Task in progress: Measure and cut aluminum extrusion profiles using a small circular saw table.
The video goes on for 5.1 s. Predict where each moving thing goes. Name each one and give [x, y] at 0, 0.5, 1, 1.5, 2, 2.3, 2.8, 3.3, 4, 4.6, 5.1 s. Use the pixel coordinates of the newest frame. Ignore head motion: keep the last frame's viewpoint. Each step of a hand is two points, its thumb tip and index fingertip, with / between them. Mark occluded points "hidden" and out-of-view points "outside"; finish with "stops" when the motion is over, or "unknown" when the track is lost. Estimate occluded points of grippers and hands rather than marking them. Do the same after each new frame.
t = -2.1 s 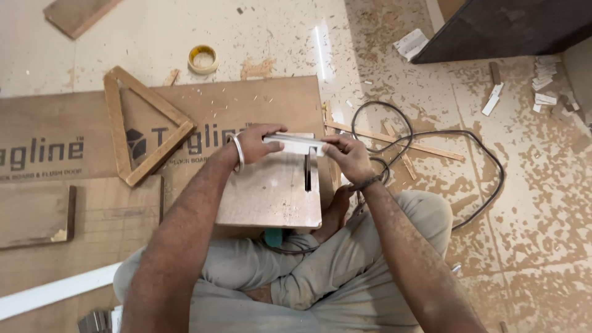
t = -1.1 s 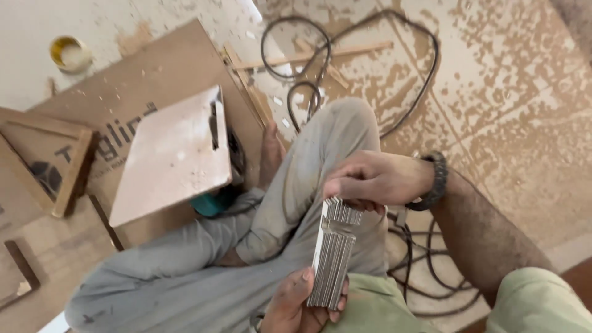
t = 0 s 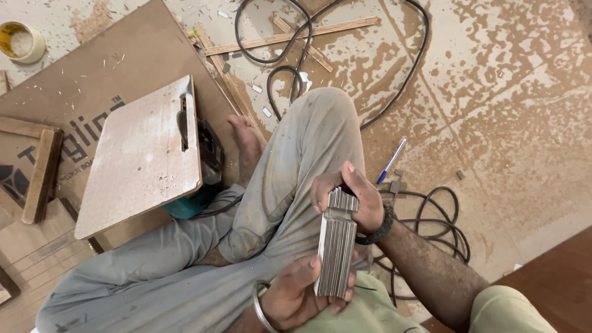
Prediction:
stack of white and gray notched strips: [337, 244] [333, 204] [341, 222] [305, 242] [313, 241] [305, 227] [211, 87] [211, 88] [213, 93] [216, 95] [216, 100]
left hand: [311, 259]/[351, 253] [330, 224]/[322, 194] [331, 237]/[328, 206] [244, 215]/[285, 189] [301, 221]/[298, 205] [289, 251]/[281, 218] [197, 109]/[182, 71] [200, 98]/[197, 80] [202, 104]/[201, 88] [202, 105]/[200, 90] [203, 110]/[203, 97]
right hand: [351, 162]/[327, 210] [351, 209]/[341, 175] [347, 241]/[348, 209] [321, 264]/[326, 232] [324, 263]/[325, 232] [318, 247]/[314, 213] [228, 102]/[228, 69] [220, 92]/[226, 74] [225, 90]/[226, 74] [227, 91]/[236, 78] [228, 97]/[232, 82]

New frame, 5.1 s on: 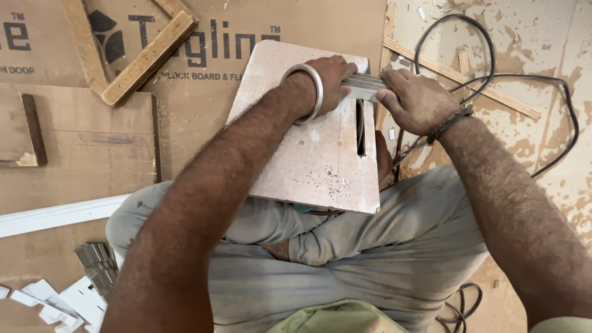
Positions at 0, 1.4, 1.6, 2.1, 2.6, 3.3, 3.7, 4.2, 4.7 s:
stack of white and gray notched strips: [363, 87] [368, 93] [368, 94] [370, 99] [371, 102] [371, 103] [371, 108] [374, 123] [371, 144]
left hand: [348, 91]/[349, 73] [348, 99]/[351, 82] [348, 101]/[351, 86] [348, 105]/[351, 94] [346, 105]/[354, 95] [350, 108]/[354, 94] [350, 114]/[353, 97] [351, 128]/[356, 111] [347, 148]/[351, 134]
right hand: [381, 95]/[386, 77] [387, 100]/[390, 84] [387, 101]/[389, 86] [388, 105]/[392, 93] [389, 108]/[394, 94] [389, 109]/[394, 97] [391, 116]/[393, 102] [393, 131]/[394, 114] [390, 158]/[393, 136]

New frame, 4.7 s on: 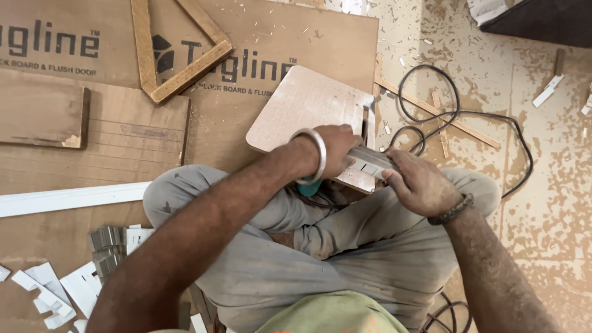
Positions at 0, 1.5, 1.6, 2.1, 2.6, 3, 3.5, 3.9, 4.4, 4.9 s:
stack of white and gray notched strips: [370, 161] [463, 230] [464, 231] [452, 217] [373, 231] [326, 206] [342, 164] [345, 164] [359, 125] [332, 92]
small circular saw table with plywood top: [313, 118] [307, 144] [301, 146] [298, 137] stops
left hand: [350, 163]/[353, 153] [249, 141]/[241, 162] [243, 141]/[236, 162] [214, 156]/[198, 159] [378, 278]/[373, 211] [313, 224]/[298, 181] [327, 177]/[323, 150] [325, 175]/[321, 148] [335, 135]/[328, 106] [316, 97]/[310, 84]
right hand: [386, 172]/[388, 156] [478, 255]/[474, 230] [480, 257]/[477, 231] [468, 238]/[464, 213] [395, 245]/[396, 211] [348, 222]/[350, 188] [361, 175]/[364, 151] [365, 176]/[368, 150] [385, 138]/[382, 118] [352, 97]/[350, 81]

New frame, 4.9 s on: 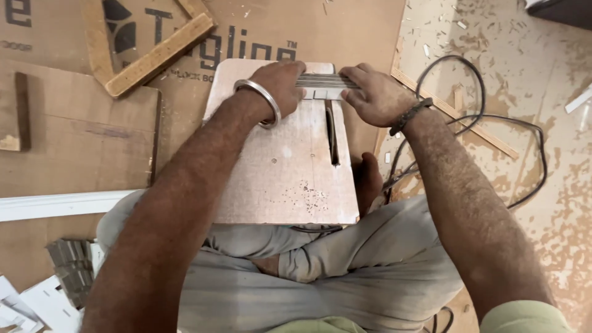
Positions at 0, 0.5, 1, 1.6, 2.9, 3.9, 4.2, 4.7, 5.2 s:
stack of white and gray notched strips: [323, 87] [322, 91] [324, 94] [324, 97] [327, 104] [334, 112] [334, 114] [340, 118] [343, 128]
left hand: [303, 92]/[298, 76] [305, 99]/[300, 86] [305, 101]/[299, 89] [305, 105]/[300, 94] [309, 113]/[303, 102] [313, 120]/[310, 112] [315, 122]/[310, 111] [317, 124]/[313, 113] [322, 132]/[316, 119]
right hand: [345, 94]/[344, 74] [346, 98]/[345, 79] [346, 103]/[344, 82] [346, 105]/[344, 85] [349, 113]/[348, 93] [357, 122]/[353, 103] [357, 125]/[355, 104] [360, 129]/[360, 106] [365, 141]/[365, 117]

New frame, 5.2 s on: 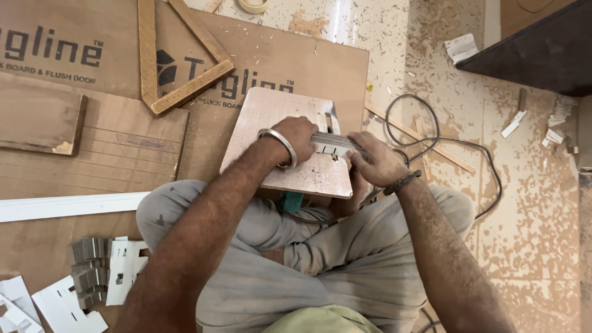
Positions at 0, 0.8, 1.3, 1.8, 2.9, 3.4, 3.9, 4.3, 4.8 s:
stack of white and gray notched strips: [333, 144] [328, 176] [328, 116] [320, 109] [325, 124] [330, 129] [331, 133] [333, 136] [337, 145]
left hand: [316, 147]/[310, 138] [308, 180]/[304, 163] [311, 118]/[309, 107] [307, 112]/[304, 105] [311, 125]/[308, 119] [315, 131]/[312, 125] [315, 134]/[314, 126] [317, 137]/[316, 129] [319, 146]/[317, 136]
right hand: [351, 154]/[350, 136] [350, 188]/[351, 168] [347, 124]/[349, 111] [338, 115]/[338, 104] [343, 131]/[343, 119] [345, 138]/[348, 126] [346, 143]/[349, 130] [348, 146]/[351, 132] [353, 156]/[355, 142]

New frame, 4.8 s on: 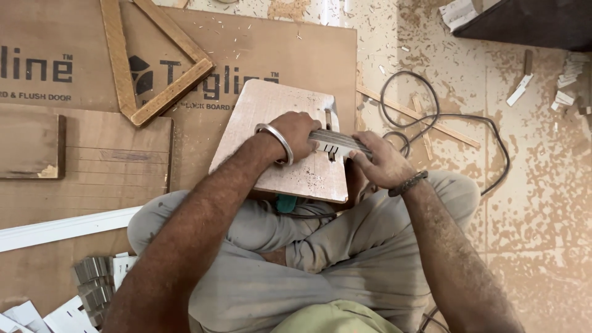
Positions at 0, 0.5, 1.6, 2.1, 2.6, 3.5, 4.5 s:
stack of white and gray notched strips: [336, 143] [336, 163] [446, 217] [448, 197] [396, 144] [359, 129] [293, 94]
small circular saw table with plywood top: [282, 142] [282, 142] [265, 148] [247, 158] [247, 156] [242, 147] [262, 149]
left hand: [316, 147]/[313, 135] [316, 169]/[308, 161] [218, 161]/[204, 178] [198, 178]/[172, 193] [193, 177]/[169, 176] [208, 153]/[189, 144] [276, 96]/[272, 84]
right hand: [353, 154]/[355, 137] [356, 173]/[356, 152] [469, 246]/[473, 219] [468, 222]/[472, 191] [414, 163]/[411, 142] [380, 147]/[379, 125] [313, 97]/[308, 80]

